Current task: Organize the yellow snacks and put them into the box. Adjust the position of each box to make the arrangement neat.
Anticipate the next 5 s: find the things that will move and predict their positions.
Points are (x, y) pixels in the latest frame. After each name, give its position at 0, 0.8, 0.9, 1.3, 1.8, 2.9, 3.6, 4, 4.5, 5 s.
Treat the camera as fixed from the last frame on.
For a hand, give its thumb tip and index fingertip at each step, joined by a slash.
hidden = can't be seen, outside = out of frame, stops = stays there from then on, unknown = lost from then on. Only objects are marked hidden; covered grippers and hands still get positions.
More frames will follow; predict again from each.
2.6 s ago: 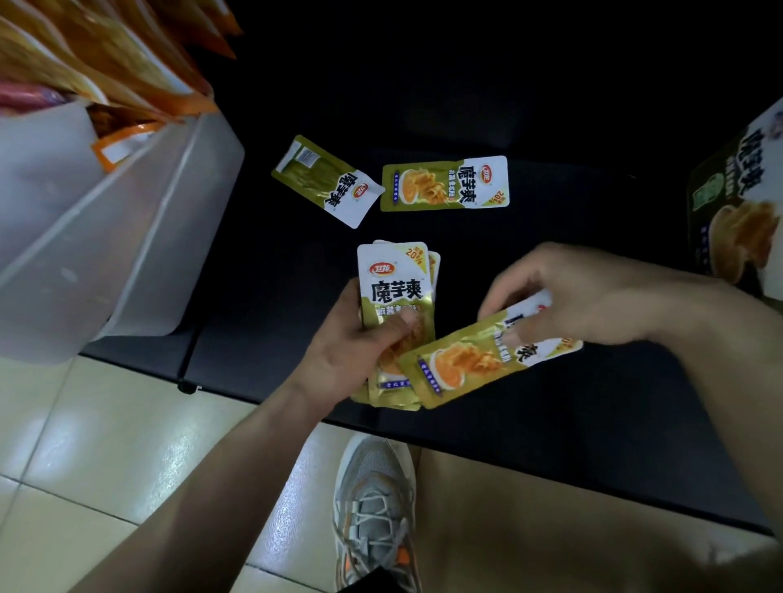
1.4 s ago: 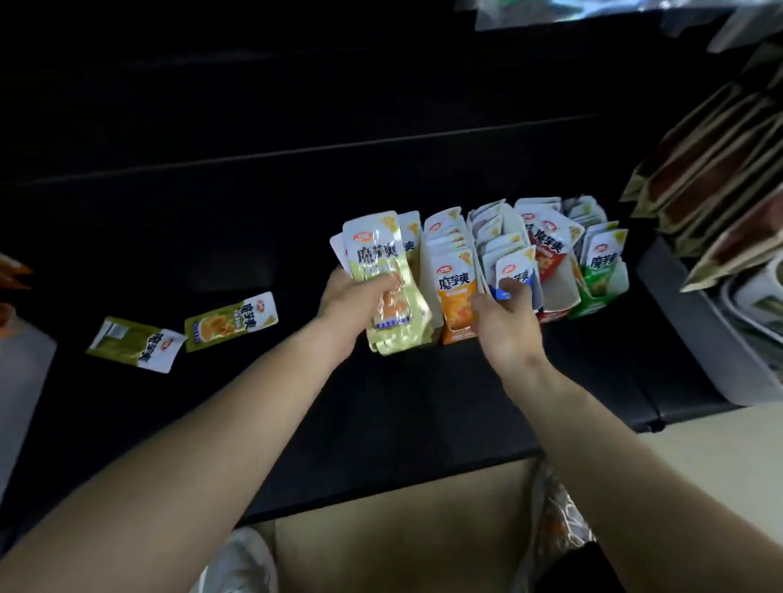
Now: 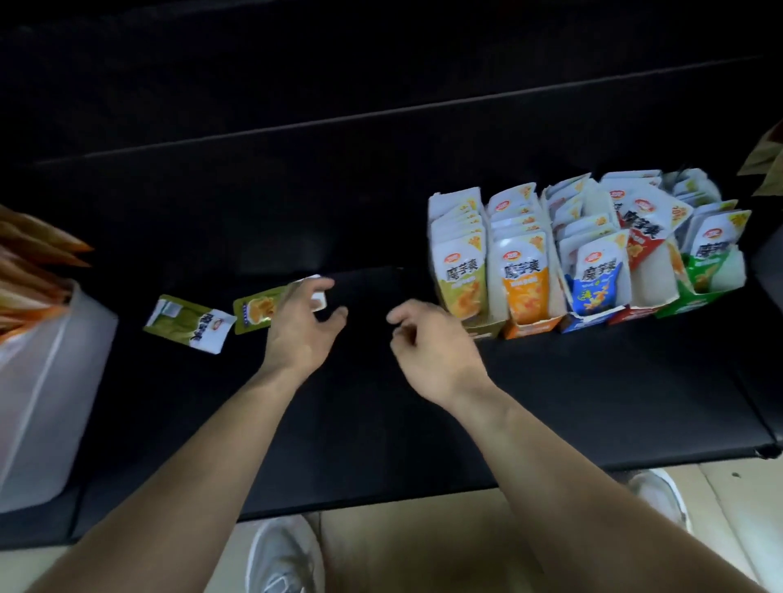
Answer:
yellow snack packet: (190, 324) (223, 377) (240, 403) (251, 412) (262, 422) (389, 365) (470, 248) hidden hidden hidden
yellow snack packet: (276, 306) (305, 354) (310, 353) (326, 379) (341, 367) (415, 368) (478, 254) (475, 290) hidden hidden
olive-yellow snack display box: (465, 269) (465, 269) (465, 269) (465, 269) (465, 269) (465, 269) (465, 269) (465, 269) (457, 280) (412, 256)
left hand: (344, 307)/(330, 281) (233, 400)/(237, 366) (216, 410)/(230, 370) (241, 440)/(219, 400) (259, 450)/(240, 412) (427, 382)/(447, 366) (481, 257)/(469, 245) (469, 266)/(449, 227) (401, 297)/(400, 274) (361, 236)/(294, 182)
right hand: (399, 332)/(387, 315) (315, 371)/(317, 333) (320, 374)/(323, 325) (323, 388)/(337, 344) (354, 368)/(346, 346) (413, 253)/(492, 195) (562, 346)/(557, 353) (511, 326)/(500, 303) (499, 351)/(476, 331) (436, 363)/(406, 324)

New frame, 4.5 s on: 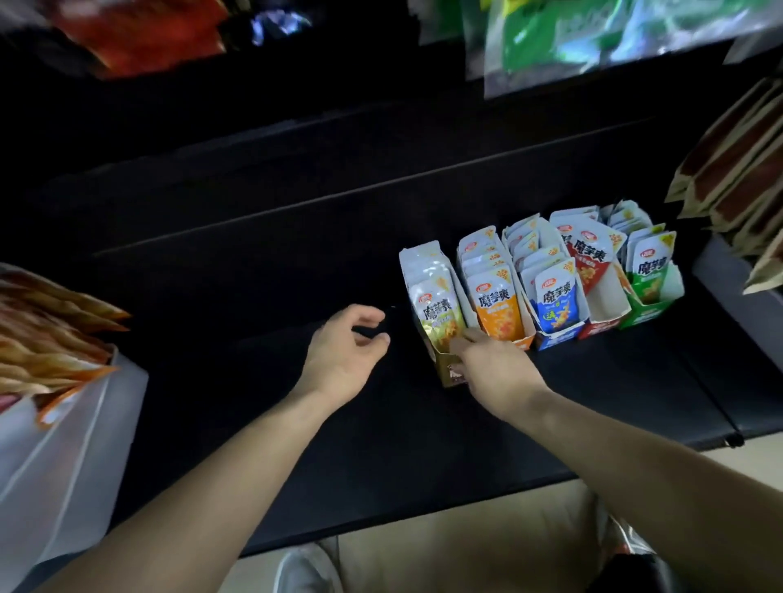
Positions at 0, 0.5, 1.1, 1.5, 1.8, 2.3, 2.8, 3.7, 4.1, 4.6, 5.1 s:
olive-yellow snack display box: (438, 314) (387, 301) (277, 433) (383, 528) (392, 524) (363, 523) (377, 550) (401, 551) (417, 542) (413, 558) (418, 534)
left hand: (386, 333)/(384, 314) (342, 294)/(295, 257) (136, 443)/(134, 321) (275, 583)/(292, 405) (316, 543)/(319, 393) (310, 511)/(302, 397) (318, 560)/(328, 422) (338, 548)/(344, 438) (340, 529)/(349, 438) (352, 533)/(353, 448) (356, 517)/(357, 434)
right hand: (477, 372)/(456, 356) (406, 379)/(381, 352) outside outside/(324, 340) outside/(329, 319) outside/(350, 417) outside/(319, 448) (383, 554)/(358, 341) (389, 575)/(346, 344) (384, 578)/(356, 355) (386, 527)/(373, 338)

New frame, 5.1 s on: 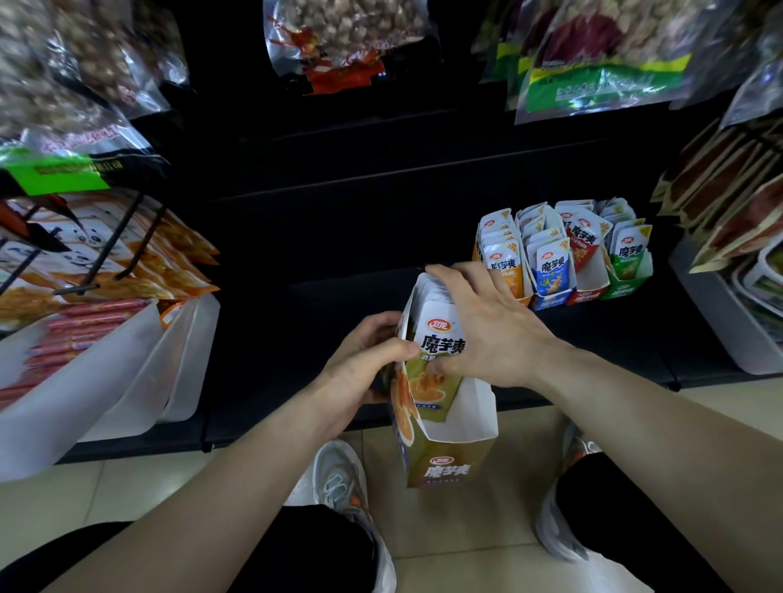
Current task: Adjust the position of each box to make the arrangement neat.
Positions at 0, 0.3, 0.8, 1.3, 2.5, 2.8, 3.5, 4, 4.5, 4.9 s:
olive-yellow snack display box: (443, 385) (447, 372) (460, 356) (452, 332) (414, 278) stops
orange snack display box: (502, 254) (502, 254) (502, 254) (502, 254) (502, 254) (502, 254) (502, 254) (501, 258) (511, 311) (507, 320)
left hand: (417, 350)/(415, 317) (420, 339)/(414, 305) (437, 334)/(416, 296) (441, 300)/(422, 268) (409, 267)/(404, 252) (415, 264)/(391, 252) (413, 260)/(389, 253) (435, 292)/(420, 279) (481, 338)/(474, 325) (486, 351)/(483, 333)
right hand: (428, 369)/(430, 260) (433, 352)/(446, 236) (478, 352)/(475, 334) (470, 307)/(481, 339) (429, 269)/(429, 263) (432, 278)/(440, 265) (425, 264)/(437, 255) (503, 309)/(514, 281) (503, 363)/(494, 369) (501, 335)/(503, 277)

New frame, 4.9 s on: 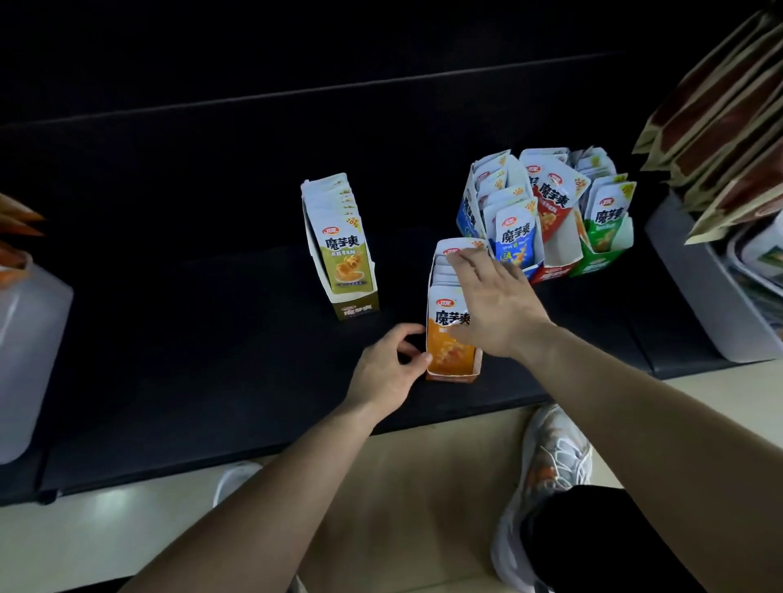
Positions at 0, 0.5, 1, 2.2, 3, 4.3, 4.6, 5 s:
right hand: (450, 329)/(453, 251) (448, 337)/(458, 265) (446, 345)/(454, 274) (447, 348)/(457, 278) (456, 344)/(459, 302) (460, 293)/(459, 231) (463, 301)/(458, 231) (461, 305)/(460, 233)

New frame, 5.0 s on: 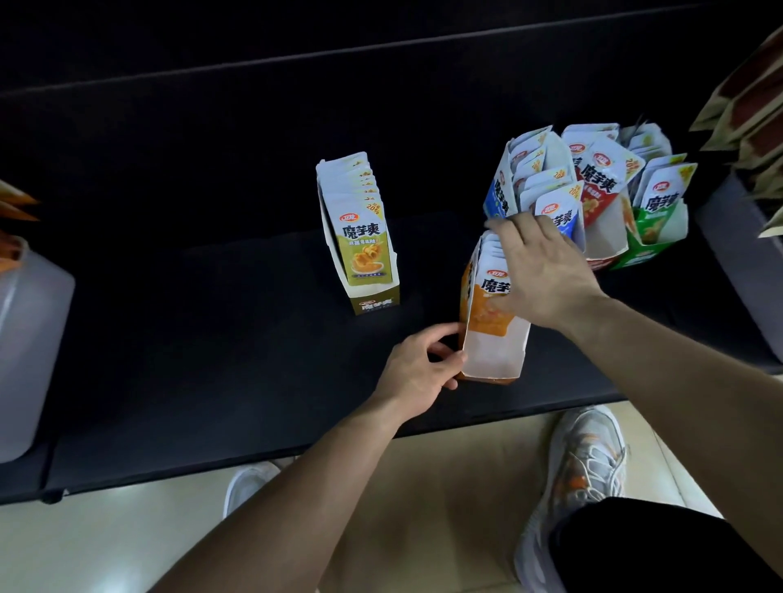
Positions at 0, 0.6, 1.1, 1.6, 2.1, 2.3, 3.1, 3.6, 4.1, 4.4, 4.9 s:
orange snack display box: (497, 309) (498, 310) (500, 309) (493, 307) (429, 233) (411, 225) stops
blue snack display box: (540, 190) (540, 190) (540, 190) (540, 190) (540, 190) (540, 190) (553, 208) (589, 291) (565, 284) (561, 283) (558, 281)
left hand: (464, 351)/(463, 319) (466, 351)/(464, 319) (465, 351)/(463, 321) (443, 343)/(442, 319) (349, 293)/(342, 264) (351, 294)/(343, 258) (399, 288)/(393, 262) (496, 336)/(490, 314) (513, 333)/(510, 315) (506, 332)/(507, 313) (507, 333)/(503, 308)
right hand: (491, 302)/(493, 222) (493, 300)/(494, 222) (509, 294)/(537, 214) (514, 326)/(508, 307) (454, 245)/(444, 223) (438, 232)/(425, 216) (538, 303)/(542, 270) (569, 313)/(559, 286) (540, 323)/(547, 254) (539, 340)/(543, 270) (540, 336)/(548, 270)

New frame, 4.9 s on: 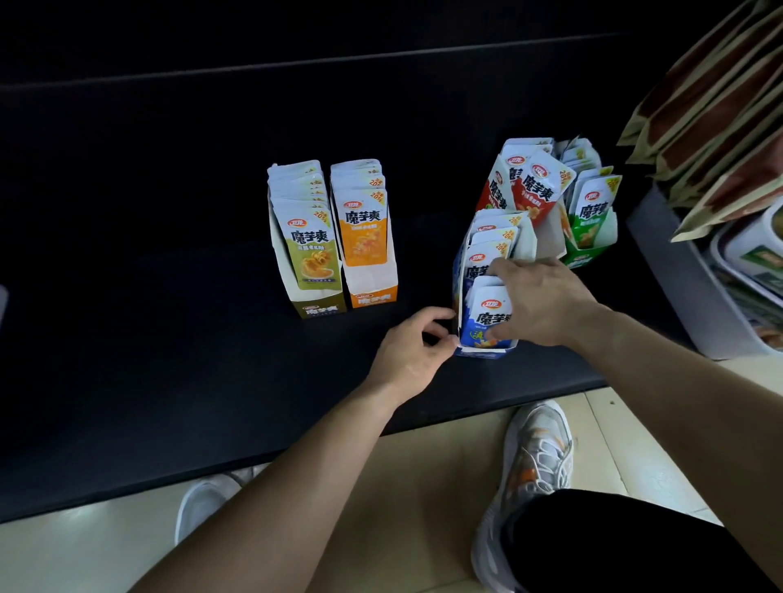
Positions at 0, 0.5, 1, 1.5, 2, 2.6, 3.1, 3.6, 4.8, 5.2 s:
left hand: (455, 334)/(452, 310) (469, 343)/(454, 297) (464, 345)/(455, 296) (462, 342)/(457, 293) (458, 347)/(461, 297) (469, 298)/(466, 279) (473, 276)/(485, 270) (482, 265)/(482, 263) (475, 253)/(489, 251) (487, 257)/(490, 251)
right hand: (485, 336)/(492, 274) (484, 340)/(482, 282) (495, 317)/(497, 266) (481, 343)/(490, 274) (494, 316)/(504, 273) (509, 311)/(532, 260) (514, 315)/(527, 290) (501, 302)/(522, 287) (495, 306)/(519, 281) (493, 305)/(516, 274)

